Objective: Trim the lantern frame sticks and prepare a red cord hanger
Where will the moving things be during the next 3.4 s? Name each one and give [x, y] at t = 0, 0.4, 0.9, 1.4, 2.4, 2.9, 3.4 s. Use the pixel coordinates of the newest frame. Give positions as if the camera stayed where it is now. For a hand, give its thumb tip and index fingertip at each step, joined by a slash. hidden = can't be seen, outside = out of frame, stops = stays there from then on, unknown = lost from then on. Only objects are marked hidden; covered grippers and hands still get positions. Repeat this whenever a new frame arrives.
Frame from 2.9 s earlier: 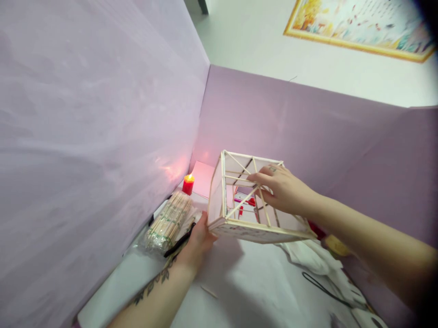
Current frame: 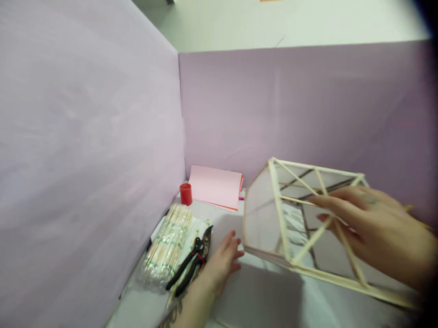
stick-and-paper lantern: hidden [317, 231] [306, 299] [328, 319] [393, 311] hidden outside
left hand: [237, 237]/[236, 232] [231, 230]/[228, 221] [220, 294]/[221, 276] [229, 289]/[227, 269] outside unknown

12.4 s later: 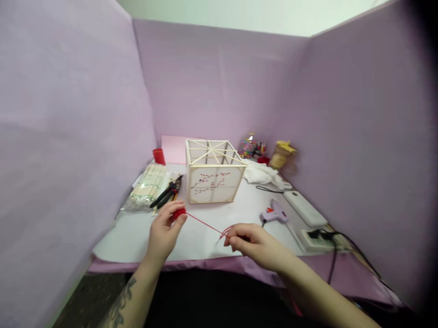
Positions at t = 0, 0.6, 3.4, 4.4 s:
small ball of red cord: [178, 214] [203, 213] [181, 215] [181, 215]
length of red cord: [207, 225] [247, 220] [245, 205] [245, 203]
left hand: [185, 213]/[186, 207] [202, 213]/[200, 214] [210, 179]/[209, 184] [203, 178]/[202, 183]
right hand: [228, 239]/[226, 248] [305, 229]/[301, 239] [290, 183]/[287, 185] [329, 167]/[325, 170]

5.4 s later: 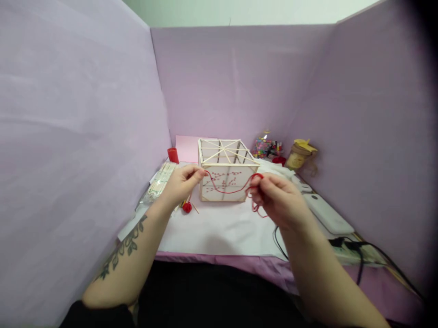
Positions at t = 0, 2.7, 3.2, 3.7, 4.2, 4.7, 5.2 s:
length of red cord: [233, 191] hidden hidden [214, 217] [200, 229] [202, 212] [203, 219]
orange thread snips: hidden hidden [281, 123] [259, 128] [185, 219] [186, 224] [172, 236]
right hand: [261, 176]/[254, 182] [269, 144]/[271, 143] [280, 115]/[284, 113] [276, 111]/[278, 110] [185, 220]/[187, 206] [186, 227]/[193, 225] [175, 240]/[183, 233]

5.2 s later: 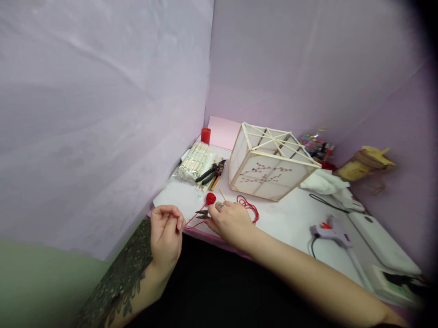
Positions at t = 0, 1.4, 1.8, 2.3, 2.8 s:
small ball of red cord: [211, 198] [213, 165] [222, 153] stops
orange thread snips: [205, 214] [276, 225] [274, 216] [283, 224] [283, 224]
left hand: [180, 215]/[170, 212] [215, 168]/[213, 165] [225, 172]/[221, 171] [243, 215]/[239, 212] [241, 218]/[238, 217]
right hand: [206, 219]/[213, 214] [274, 231]/[269, 230] [282, 229]/[275, 213] [343, 236]/[333, 232] [321, 224]/[322, 223]

